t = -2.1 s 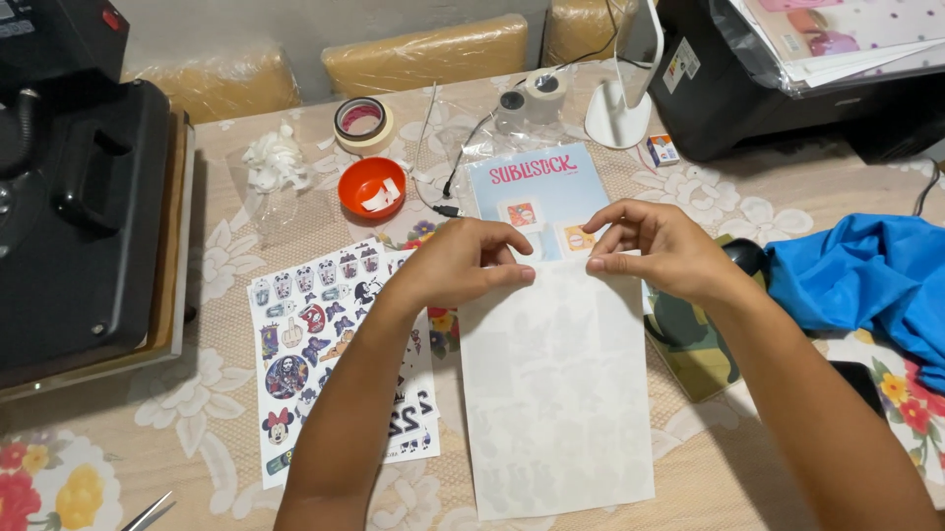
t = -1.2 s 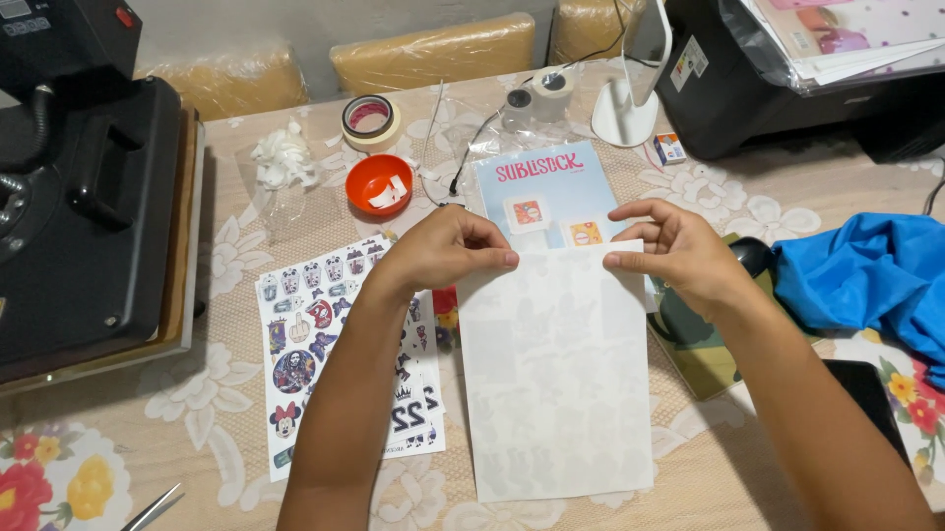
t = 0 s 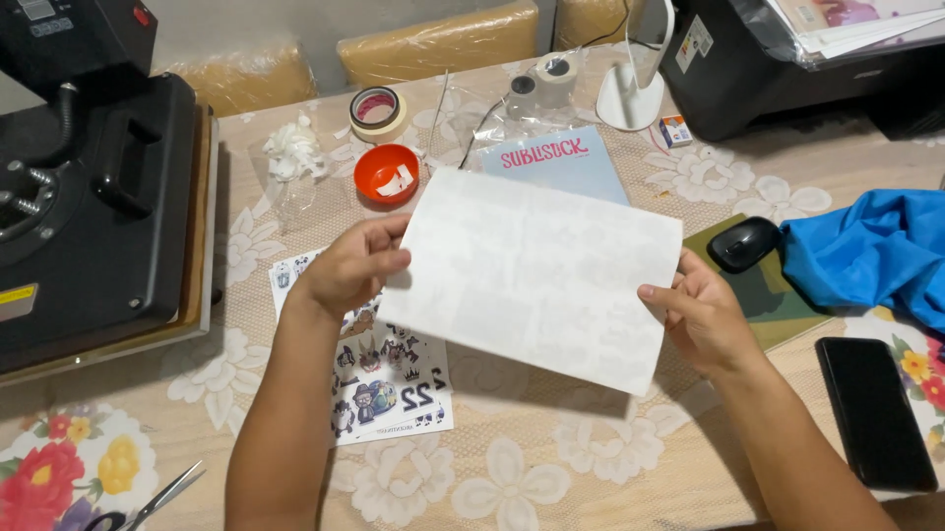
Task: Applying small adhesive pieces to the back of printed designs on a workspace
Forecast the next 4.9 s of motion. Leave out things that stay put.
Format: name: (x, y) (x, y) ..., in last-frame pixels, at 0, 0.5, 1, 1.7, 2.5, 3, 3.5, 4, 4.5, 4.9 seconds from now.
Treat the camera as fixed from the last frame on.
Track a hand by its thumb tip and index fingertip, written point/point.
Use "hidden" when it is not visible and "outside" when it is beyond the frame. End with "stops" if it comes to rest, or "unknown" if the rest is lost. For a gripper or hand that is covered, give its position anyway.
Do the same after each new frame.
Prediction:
white paper sheet with faint printed designs: (534, 277) (553, 319) (566, 360) (567, 357) (575, 361) stops
small white adhesive piece: hidden hidden hidden hidden hidden hidden hidden hidden (523, 236) (542, 257)
left hand: (423, 248)/(447, 228) (437, 337)/(452, 292) (470, 351)/(442, 306) (469, 330)/(450, 306) (390, 182)/(396, 172) (379, 176)/(378, 175) (365, 164)/(379, 154) (412, 174)/(414, 164) (514, 239)/(514, 231) (523, 269)/(529, 253)
right hand: (640, 289)/(646, 248) (660, 271)/(642, 258) (651, 318)/(653, 307) (599, 302)/(616, 261) (592, 299)/(614, 265) (595, 300)/(611, 265) (596, 298)/(612, 265) (592, 279)/(608, 254) (524, 255)/(527, 234) (564, 276)/(556, 276)

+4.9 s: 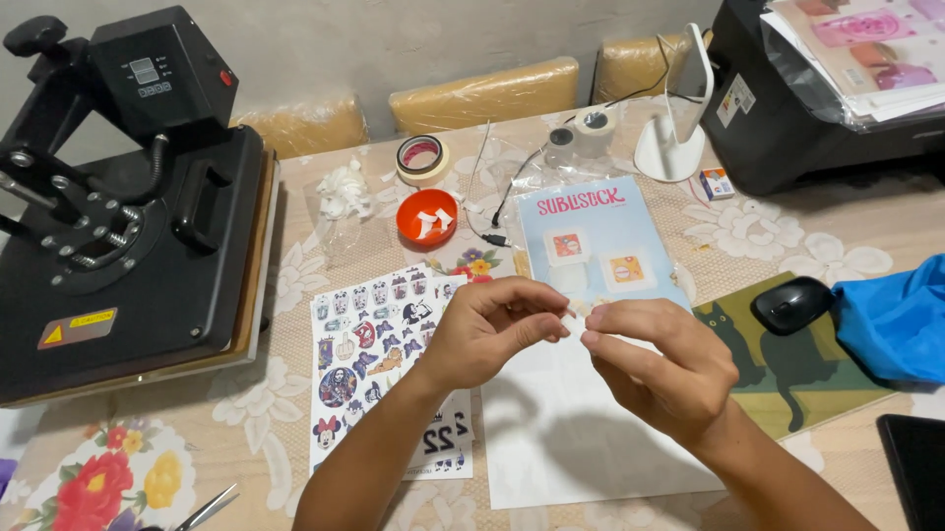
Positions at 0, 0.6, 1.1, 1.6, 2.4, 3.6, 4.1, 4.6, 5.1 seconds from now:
small white adhesive piece: (574, 316) (567, 343) (565, 336) (568, 347) hidden hidden hidden hidden hidden
left hand: (555, 324)/(562, 308) (548, 350)/(551, 343) (549, 339)/(551, 344) (561, 348)/(563, 347) (451, 188)/(452, 188) (545, 393)/(536, 344) (537, 359)/(534, 324) (520, 348)/(509, 337) (515, 343)/(507, 334)
right hand: (595, 338)/(587, 338) (596, 341)/(589, 349) (564, 363)/(581, 322) (569, 357)/(570, 339) (640, 294)/(627, 308) (608, 314)/(619, 315) (583, 291)/(584, 288) (526, 309)/(522, 311) (527, 314)/(520, 314)

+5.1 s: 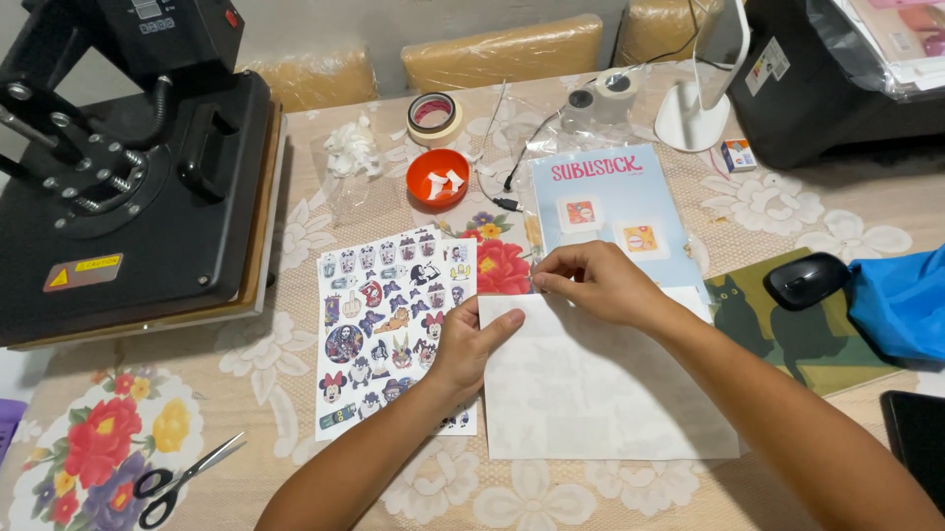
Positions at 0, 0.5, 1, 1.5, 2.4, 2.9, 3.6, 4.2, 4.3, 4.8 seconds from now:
left hand: (527, 311)/(518, 302) (520, 310)/(513, 301) (517, 314)/(510, 301) (518, 311)/(514, 300) (522, 314)/(514, 304) (523, 315)/(515, 306) (522, 314)/(515, 306) (520, 307)/(513, 303) (520, 309)/(513, 305) (504, 301)/(487, 285)
right hand: (541, 282)/(533, 283) (542, 281)/(535, 282) (548, 291)/(535, 282) (553, 305)/(537, 273) (556, 304)/(541, 268) (554, 313)/(532, 276) (549, 317)/(531, 281) (548, 291)/(532, 268) (555, 286)/(541, 265) (606, 299)/(624, 277)

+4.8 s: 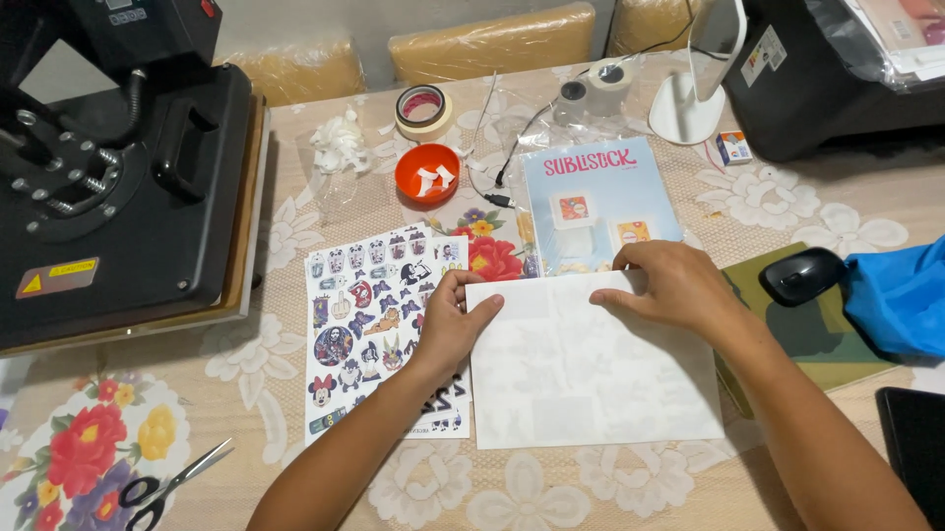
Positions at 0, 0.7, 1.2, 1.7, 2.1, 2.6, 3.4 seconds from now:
small white adhesive piece: hidden hidden hidden (427, 172) (465, 201) (559, 273) (563, 309)
left hand: (496, 300)/(478, 284) (429, 185)/(428, 178) (433, 185)/(435, 175) (429, 162)/(432, 150) (451, 160)/(448, 140) (551, 272)/(548, 246) (554, 314)/(550, 284)
right hand: (599, 297)/(618, 275) (580, 305)/(605, 284) (579, 305)/(603, 286) (579, 304)/(603, 284) (580, 303)/(605, 280) (567, 276)/(563, 275) (582, 315)/(573, 310)

